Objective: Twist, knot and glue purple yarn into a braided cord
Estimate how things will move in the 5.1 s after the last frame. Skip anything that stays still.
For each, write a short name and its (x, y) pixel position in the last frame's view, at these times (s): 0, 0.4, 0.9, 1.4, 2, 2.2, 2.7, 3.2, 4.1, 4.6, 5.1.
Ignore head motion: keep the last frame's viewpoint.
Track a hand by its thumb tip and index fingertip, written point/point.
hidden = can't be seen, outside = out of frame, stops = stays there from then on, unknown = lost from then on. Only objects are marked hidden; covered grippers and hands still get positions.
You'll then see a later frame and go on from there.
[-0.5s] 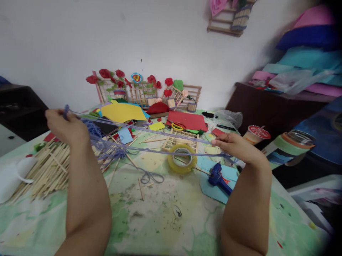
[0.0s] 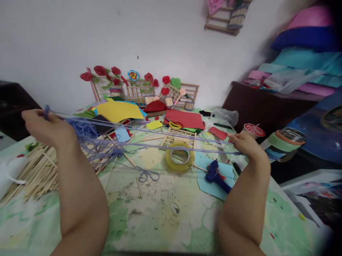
long purple yarn strands: (134, 141) (146, 145) (166, 151) (166, 153) (169, 151) (168, 153) (164, 152) (164, 159) (171, 158) (169, 161) (172, 159)
right hand: (226, 134)/(229, 143) (235, 135)/(236, 144) (175, 130)/(179, 120) (178, 131)/(175, 128) (183, 136)/(184, 143) (181, 139)/(183, 145) (208, 143)/(199, 149) (179, 134)/(177, 133) (178, 129)/(182, 136) (175, 135)/(174, 134) (182, 133)/(184, 134)

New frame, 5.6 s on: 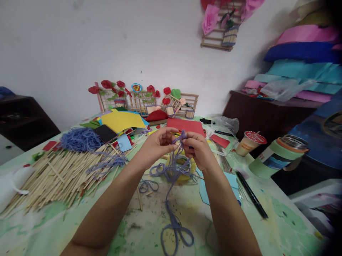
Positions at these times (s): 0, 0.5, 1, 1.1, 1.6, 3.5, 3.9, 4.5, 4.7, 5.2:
long purple yarn strands: (173, 168) (172, 168) (172, 169) (172, 169) (172, 170) (193, 141) (187, 184) (180, 175) (183, 175) (183, 174)
left hand: (180, 147)/(179, 132) (179, 143)/(177, 137) (177, 142)/(176, 136) (178, 142)/(177, 136) (174, 141)/(175, 133) unknown
right hand: (183, 142)/(184, 142) (181, 144)/(181, 145) (178, 141)/(180, 145) (175, 141)/(179, 145) (181, 146)/(182, 144) (268, 130)/(275, 135) (271, 131)/(275, 134) (178, 145)/(181, 138) (178, 146)/(179, 139) (210, 119)/(189, 127)

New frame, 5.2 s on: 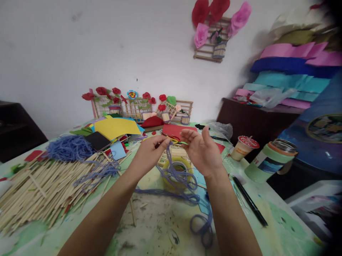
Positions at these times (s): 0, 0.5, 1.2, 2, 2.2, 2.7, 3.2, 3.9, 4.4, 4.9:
long purple yarn strands: (180, 182) (174, 188) (172, 188) (169, 184) (168, 188) stops
left hand: (172, 141)/(172, 145) (172, 145)/(178, 142) (169, 145)/(174, 144) (162, 140)/(166, 142) (170, 143)/(173, 144) (169, 145)/(174, 146) (170, 146)/(172, 148) (169, 143)/(172, 145) (170, 143)/(173, 144) (169, 146)/(170, 149)
right hand: (205, 124)/(185, 132) (181, 132)/(168, 140) (172, 138)/(164, 142) (172, 138)/(165, 143) (173, 137)/(167, 143) (171, 139)/(166, 143) (170, 141)/(166, 144) (170, 141)/(165, 143) (171, 141)/(166, 142) (170, 145)/(165, 142)

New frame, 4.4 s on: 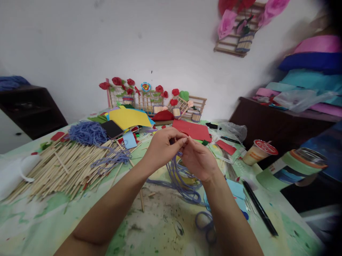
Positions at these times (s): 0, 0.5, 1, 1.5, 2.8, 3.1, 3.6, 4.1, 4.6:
long purple yarn strands: (180, 182) (179, 183) (179, 179) (182, 180) (185, 189) (185, 181) stops
left hand: (186, 139)/(189, 140) (184, 141)/(185, 145) (182, 133)/(181, 136) (187, 139)/(189, 141) (186, 144)/(191, 146) (183, 135)/(186, 134) (185, 138)/(188, 140) (182, 138)/(183, 140) (182, 136)/(184, 134)
right hand: (188, 137)/(182, 137) (186, 140)/(180, 137) (191, 136)/(189, 139) (190, 136)/(187, 136) (192, 140)/(189, 147) (195, 137)/(193, 140) (189, 139)/(188, 141) (188, 140)/(185, 142) (189, 146)/(179, 131)

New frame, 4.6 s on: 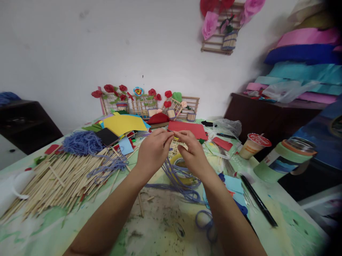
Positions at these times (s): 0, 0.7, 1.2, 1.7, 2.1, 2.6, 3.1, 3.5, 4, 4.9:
left hand: (173, 137)/(175, 135) (172, 138)/(173, 140) (163, 133)/(164, 136) (171, 136)/(174, 135) (174, 138)/(176, 138) (173, 142)/(172, 144) (163, 130)/(164, 132) (172, 137)/(175, 135) (172, 139)/(175, 139) (172, 137)/(175, 136)
right hand: (181, 146)/(170, 133) (180, 151)/(170, 134) (182, 151)/(168, 136) (183, 151)/(170, 137) (183, 150)/(171, 138) (180, 151)/(168, 146) (185, 145)/(174, 134) (182, 148)/(170, 135) (181, 150)/(170, 141) (185, 148)/(173, 139)

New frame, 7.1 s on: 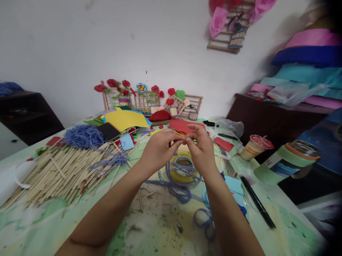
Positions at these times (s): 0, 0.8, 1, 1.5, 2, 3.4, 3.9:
long purple yarn strands: (174, 183) (173, 182) (173, 179) (174, 181) (175, 180) (179, 176) (174, 172)
left hand: (183, 141)/(185, 143) (168, 129)/(168, 130) (174, 129)/(173, 130) (181, 137)/(180, 140) (184, 137)/(184, 138) (182, 136)/(184, 135) (178, 132)/(180, 132)
right hand: (189, 139)/(187, 127) (188, 138)/(187, 128) (190, 133)/(189, 130) (177, 139)/(176, 135) (204, 130)/(202, 135) (218, 120)/(196, 126) (188, 133)/(186, 136)

